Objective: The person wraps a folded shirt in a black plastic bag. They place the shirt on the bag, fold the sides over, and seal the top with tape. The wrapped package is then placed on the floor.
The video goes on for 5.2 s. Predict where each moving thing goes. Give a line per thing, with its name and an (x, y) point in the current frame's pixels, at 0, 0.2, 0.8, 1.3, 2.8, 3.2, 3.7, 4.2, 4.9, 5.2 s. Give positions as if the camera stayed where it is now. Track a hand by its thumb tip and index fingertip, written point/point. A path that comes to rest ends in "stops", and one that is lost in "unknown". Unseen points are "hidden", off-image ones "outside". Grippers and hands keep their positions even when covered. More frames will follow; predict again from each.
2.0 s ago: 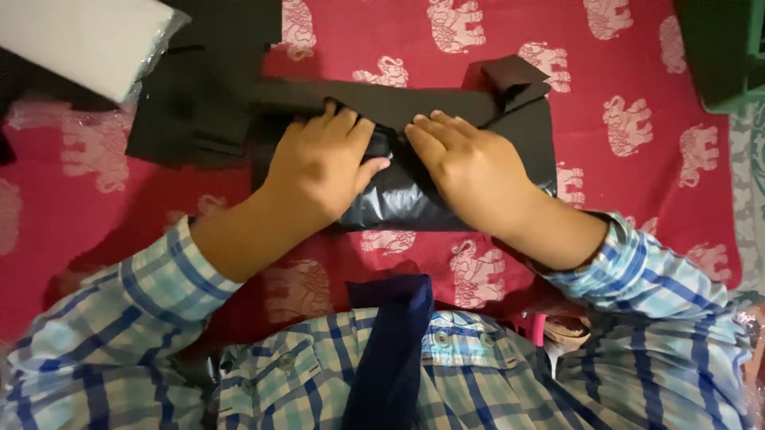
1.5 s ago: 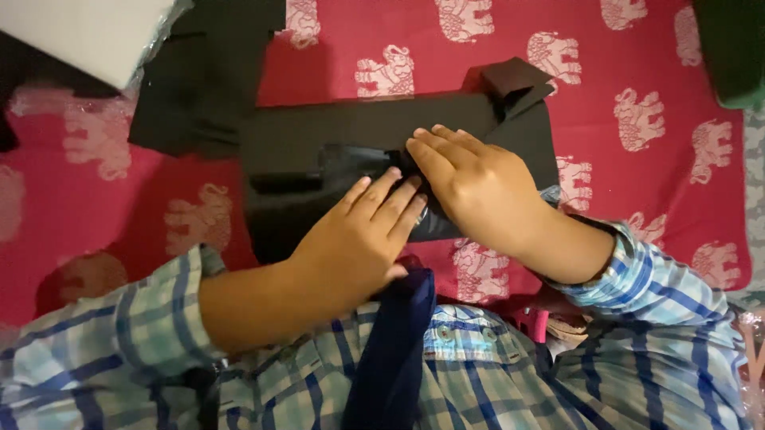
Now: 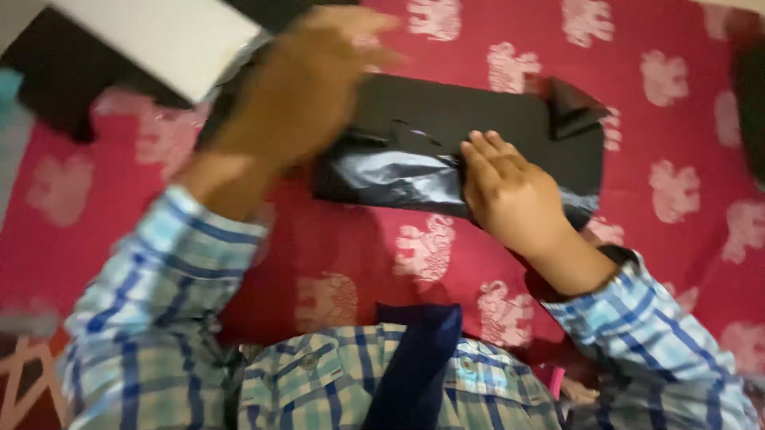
black plastic-wrapped package: (454, 149) (452, 153) (439, 161) (434, 163) (441, 161) (440, 161) (441, 161) (442, 162) (451, 163) (456, 164)
left hand: (348, 90)/(396, 75) (304, 105)/(360, 63) (294, 87)/(337, 70) (294, 84)/(323, 73) (430, 185)/(447, 137) (431, 186)/(448, 136) (430, 185)/(449, 138) (431, 185)/(449, 139) (430, 188)/(458, 150) (438, 183)/(463, 148)
right hand: (468, 176)/(464, 146) (462, 178)/(461, 148) (456, 181)/(454, 151) (455, 182)/(453, 154) (572, 111)/(580, 95) (564, 109)/(566, 104) (573, 107)/(575, 108) (578, 108)/(579, 107) (632, 99)/(631, 77) (543, 129)/(547, 113)

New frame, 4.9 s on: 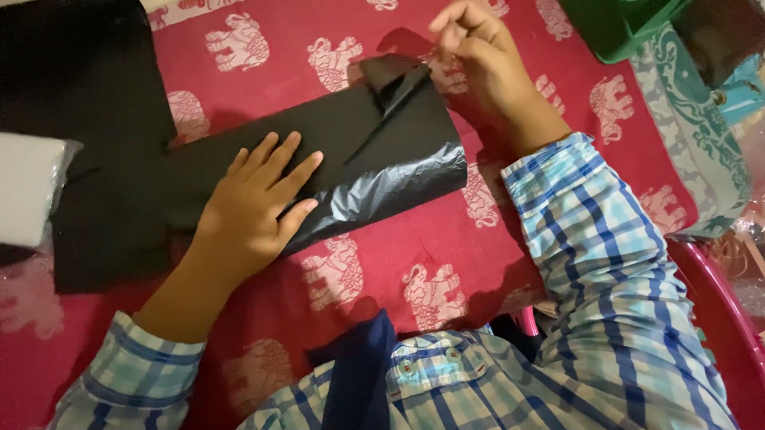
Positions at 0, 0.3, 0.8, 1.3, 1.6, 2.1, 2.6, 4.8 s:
left hand: (312, 202)/(318, 156) (315, 194)/(316, 154) (311, 181)/(310, 167) (310, 176)/(300, 170) (313, 174)/(300, 168) (275, 151)/(283, 163) (294, 159)/(295, 159) (346, 222)/(322, 172)
right hand: (446, 46)/(434, 27) (370, 108)/(368, 92) (333, 179)/(328, 155) (331, 174)/(326, 152) (332, 156)/(329, 153) (321, 160)/(320, 138) (329, 141)/(332, 147) unknown

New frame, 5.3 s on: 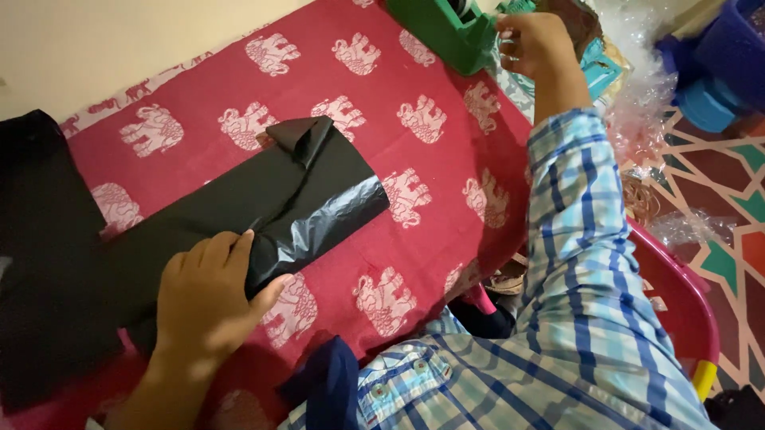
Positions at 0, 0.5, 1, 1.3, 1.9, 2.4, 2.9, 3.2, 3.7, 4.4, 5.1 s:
black plastic-wrapped package: (251, 234) (248, 235) (251, 236) (242, 236) (232, 241) (234, 238) (237, 234) (238, 235) (237, 237) (236, 240) (215, 170)
piece of clear tape: (491, 26) (494, 46) (392, 53) (251, 170) (239, 238) (244, 239) (248, 236) (251, 236) (250, 238) (251, 240) hidden
left hand: (284, 276)/(246, 237) (285, 280)/(244, 240) (289, 282)/(250, 247) (287, 280)/(243, 239) (273, 274)/(235, 266) (264, 278)/(235, 238) (277, 289)/(237, 237) (275, 291)/(238, 240) (276, 292)/(238, 238) (266, 301)/(235, 243) (171, 166)/(186, 151)
right hand: (500, 19)/(500, 25) (504, 31)/(499, 42) (394, 49)/(387, 30) (269, 191)/(231, 145) (247, 242)/(239, 210) (249, 246)/(238, 216) (267, 245)/(246, 224) (255, 243)/(247, 220) (257, 233)/(250, 217) (317, 100)/(306, 103) (291, 126)/(295, 140)

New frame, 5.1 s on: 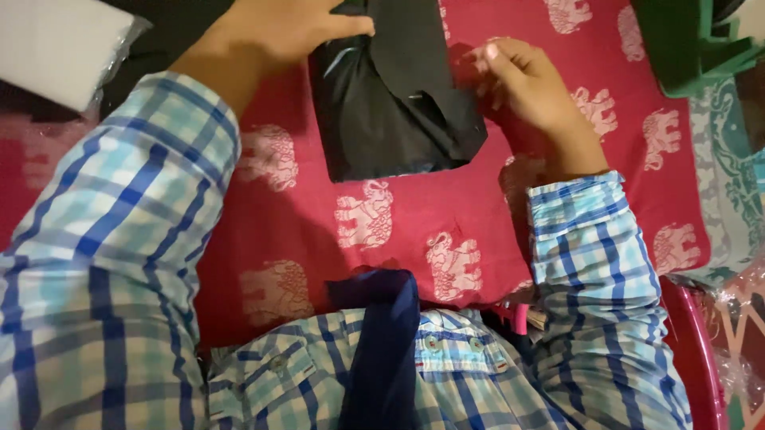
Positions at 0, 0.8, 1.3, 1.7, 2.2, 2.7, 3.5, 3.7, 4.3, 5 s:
black plastic-wrapped package: (385, 54) (387, 53) (382, 59) (375, 56) (361, 64) (363, 65) (373, 63) (373, 62) (379, 63) (385, 75)
left hand: (353, 25)/(371, 18) (374, 109)/(380, 84) (357, 116)/(369, 99) (386, 121)/(381, 105) (410, 69)/(416, 58) (399, 99)/(426, 62) (384, 106)/(381, 109) (377, 108)/(377, 117) (383, 147)/(379, 147) (322, 190)/(339, 166)
right hand: (487, 50)/(474, 68) (405, 166)/(392, 138) (436, 143)/(427, 117) (456, 111)/(442, 103) (442, 98)/(441, 82) (438, 117)/(431, 85) (440, 137)/(434, 128) (431, 152)/(425, 139) (408, 171)/(406, 154) (401, 161)/(395, 151)

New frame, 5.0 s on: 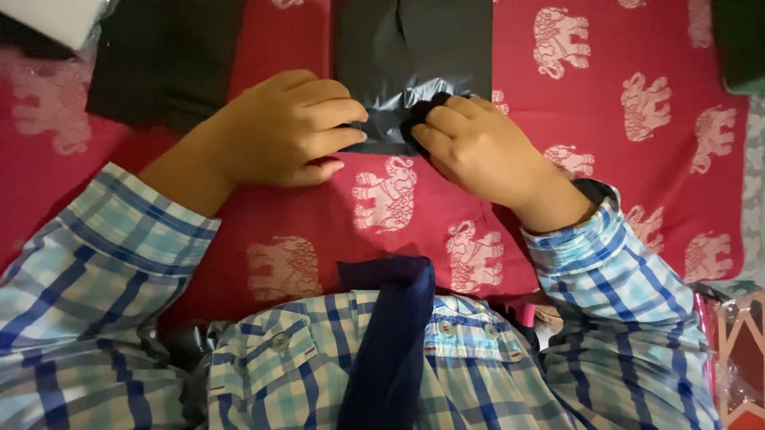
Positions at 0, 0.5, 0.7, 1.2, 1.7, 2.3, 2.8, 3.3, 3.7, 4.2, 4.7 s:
left hand: (336, 162)/(356, 137) (363, 151)/(346, 124) (372, 141)/(343, 122) (403, 159)/(384, 123) (397, 154)/(404, 131) (416, 160)/(417, 127) (439, 166)/(449, 132) (437, 178)/(452, 140) (436, 187)/(440, 149) (444, 163)/(464, 122) (441, 166)/(459, 123)
right hand: (421, 137)/(416, 127) (433, 136)/(424, 124) (425, 134)/(421, 118) (437, 126)/(421, 112) (441, 135)/(437, 135) (501, 130)/(472, 125) (492, 129)/(470, 124) (478, 129)/(472, 120) (470, 113)/(467, 117) (474, 109)/(472, 113) (467, 106)/(473, 104)

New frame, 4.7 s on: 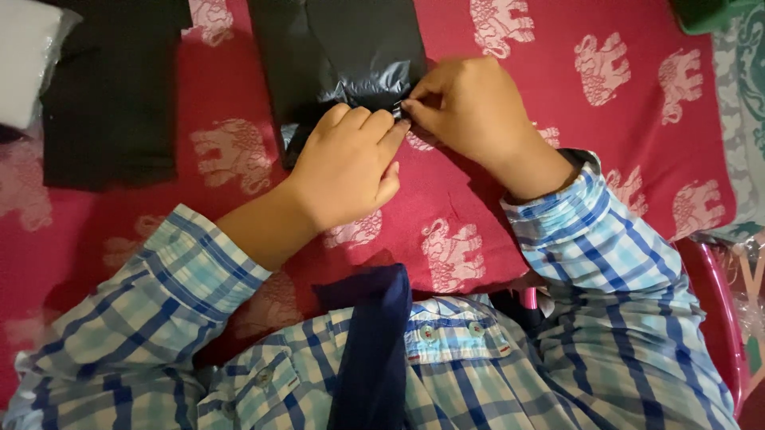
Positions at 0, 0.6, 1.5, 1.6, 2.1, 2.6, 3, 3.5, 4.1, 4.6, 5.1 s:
left hand: (396, 166)/(405, 120) (390, 166)/(401, 121) (362, 150)/(380, 129) (333, 119)/(343, 126) (274, 131)/(284, 140) (279, 143)/(301, 138) (295, 114)/(296, 122) (265, 106)/(286, 124) (292, 102)/(288, 131) (311, 116)/(299, 129) (303, 106)/(284, 133)
right hand: (409, 102)/(414, 99) (420, 92)/(430, 86) (395, 117)/(392, 112) (398, 116)/(394, 109) (400, 118)/(393, 110) (398, 117)/(396, 108) (401, 117)/(398, 110) (402, 116)/(395, 109) (405, 114)/(399, 107) (402, 117)/(398, 106) (407, 132)/(393, 106)

